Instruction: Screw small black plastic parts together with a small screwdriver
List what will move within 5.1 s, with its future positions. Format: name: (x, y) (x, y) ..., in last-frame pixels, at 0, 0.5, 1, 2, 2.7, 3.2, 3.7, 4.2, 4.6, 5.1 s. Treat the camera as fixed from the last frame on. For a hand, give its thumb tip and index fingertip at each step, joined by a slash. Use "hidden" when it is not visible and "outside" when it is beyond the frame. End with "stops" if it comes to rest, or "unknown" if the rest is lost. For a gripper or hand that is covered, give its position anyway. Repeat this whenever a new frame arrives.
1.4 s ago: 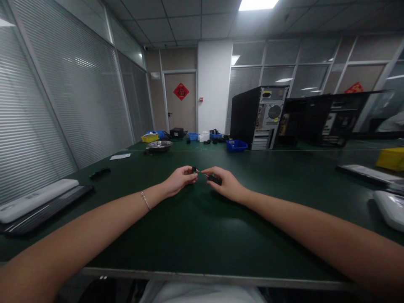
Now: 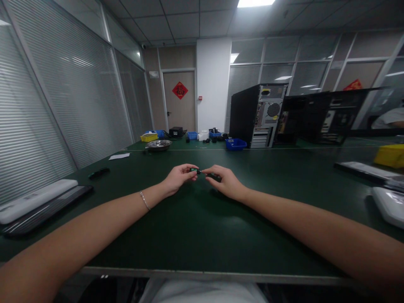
small screwdriver with dark green handle: (212, 176) (213, 176) (212, 176) (211, 178) (207, 188) (209, 180) (208, 181) (209, 179) (205, 188) (208, 180)
small black plastic housing: (196, 171) (196, 173) (196, 173) (192, 188) (191, 181) (196, 180) (199, 182) (192, 166) (143, 156) (175, 164)
tiny green circuit board: hidden hidden hidden (204, 200) (202, 193) (202, 184) hidden hidden hidden hidden
left hand: (198, 174)/(199, 169) (194, 171)/(199, 169) (194, 171)/(199, 169) (194, 197)/(202, 186) (196, 191)/(202, 180) (202, 193)/(205, 180) (202, 192)/(206, 177) (190, 166)/(193, 162) (142, 154)/(145, 154) (176, 162)/(178, 164)
right hand: (209, 179)/(201, 173) (209, 181)/(201, 174) (209, 180)/(201, 174) (208, 185)/(206, 180) (205, 199)/(203, 190) (205, 188)/(204, 181) (203, 188)/(202, 181) (204, 185)/(201, 171) (203, 193)/(198, 188) (205, 185)/(200, 176)

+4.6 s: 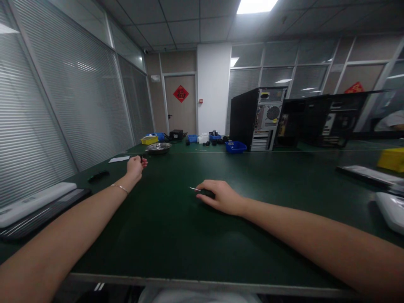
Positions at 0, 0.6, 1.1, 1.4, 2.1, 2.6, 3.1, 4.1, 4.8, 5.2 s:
small screwdriver with dark green handle: (203, 192) (206, 184) (208, 181) stops
small black plastic housing: (142, 159) (174, 167) (191, 178) (190, 178) (189, 179) (189, 179) (189, 179) (192, 182) (192, 181) (192, 178)
left hand: (141, 157)/(144, 157) (175, 165)/(176, 168) (195, 182)/(199, 180) (195, 182)/(199, 179) (193, 183)/(198, 179) (193, 183)/(198, 179) (193, 183)/(197, 180) (193, 180)/(198, 180) (192, 179)/(198, 178) (192, 176)/(194, 174)
right hand: (201, 198)/(195, 192) (203, 189)/(198, 180) stops

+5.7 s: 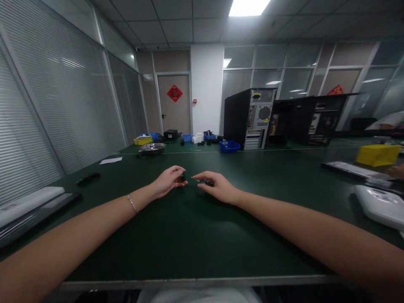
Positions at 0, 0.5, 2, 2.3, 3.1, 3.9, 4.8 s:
small screwdriver with dark green handle: (205, 182) (204, 181) (204, 182) (204, 183) (209, 177) (209, 191) (204, 187)
small black plastic housing: (183, 177) (188, 176) (189, 180) (189, 179) (191, 193) (190, 185) (190, 185)
tiny green circuit board: hidden hidden hidden hidden (206, 197) (204, 197) (201, 188)
left hand: (185, 170)/(187, 171) (189, 176)/(193, 172) (188, 180)/(193, 178) (189, 178)/(192, 177) (194, 192)/(201, 186) (189, 192)/(196, 181) (190, 191)/(196, 181)
right hand: (200, 186)/(193, 179) (201, 185)/(194, 177) (200, 188)/(192, 179) (200, 189)/(193, 181) (203, 180)/(197, 172) (210, 201)/(202, 196) (203, 201)/(204, 191)

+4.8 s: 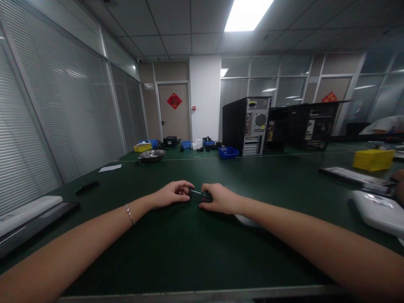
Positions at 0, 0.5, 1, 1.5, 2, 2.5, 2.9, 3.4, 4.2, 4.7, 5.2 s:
small black plastic housing: (189, 192) (194, 190) (195, 190) (195, 191) (188, 180) (186, 183) (188, 185) (187, 185) (184, 177) (182, 177) (189, 184)
left hand: (189, 199)/(195, 188) (195, 201)/(200, 188) (197, 200)/(201, 187) (196, 194)/(201, 188) (191, 185)/(193, 181) (187, 184)/(191, 184) (188, 185)/(192, 187) (187, 183)/(193, 181) (182, 177)/(186, 176) (181, 179)/(183, 174) (187, 184)/(190, 181)
right hand: (202, 208)/(203, 198) (199, 197)/(201, 189) (200, 198)/(200, 190) (200, 199)/(200, 192) (199, 196)/(199, 192) (201, 196)/(199, 195) (200, 195)/(198, 192) (201, 193)/(197, 187) stops

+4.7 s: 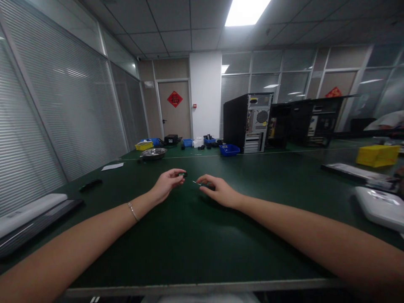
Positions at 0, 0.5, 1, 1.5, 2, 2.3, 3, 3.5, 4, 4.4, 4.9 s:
small black plastic housing: (183, 175) (190, 181) (191, 184) (190, 181) (187, 174) (189, 177) (189, 181) stops
left hand: (182, 177)/(184, 171) (188, 182)/(191, 179) (188, 184)/(191, 180) (188, 182)/(189, 176) (187, 179)/(190, 175) (187, 178)/(192, 178) (189, 180)/(190, 185) (189, 181)/(192, 184) (187, 179)/(192, 182) (187, 180)/(191, 185) (187, 180)/(191, 185)

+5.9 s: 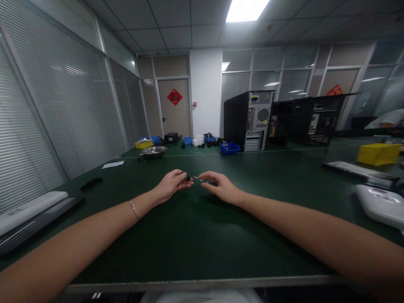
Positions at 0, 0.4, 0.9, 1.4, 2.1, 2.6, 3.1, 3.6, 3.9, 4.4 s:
small screwdriver with dark green handle: (206, 181) (206, 181) (206, 181) (207, 182) (208, 179) (207, 182) (206, 197) (206, 197) (206, 192) (207, 180)
small black plastic housing: (187, 178) (190, 178) (191, 178) (192, 180) (191, 195) (185, 190) (185, 189) (191, 185) (191, 185) (194, 185)
tiny green circuit board: hidden hidden hidden hidden hidden (202, 205) (201, 203) (202, 202) (202, 196) (200, 185)
left hand: (188, 175)/(187, 175) (188, 174)/(195, 174) (189, 175)/(195, 174) (190, 177)/(196, 176) (196, 188)/(195, 195) (193, 198)/(196, 192) (190, 198)/(196, 188) (190, 193)/(197, 180) stops
right hand: (203, 185)/(198, 178) (203, 186)/(198, 179) (203, 185)/(198, 179) (203, 186)/(197, 180) (204, 183)/(199, 177) (202, 189)/(199, 184) (206, 209)/(200, 204) (206, 209)/(201, 204) (205, 201)/(203, 197) (202, 189)/(200, 186)

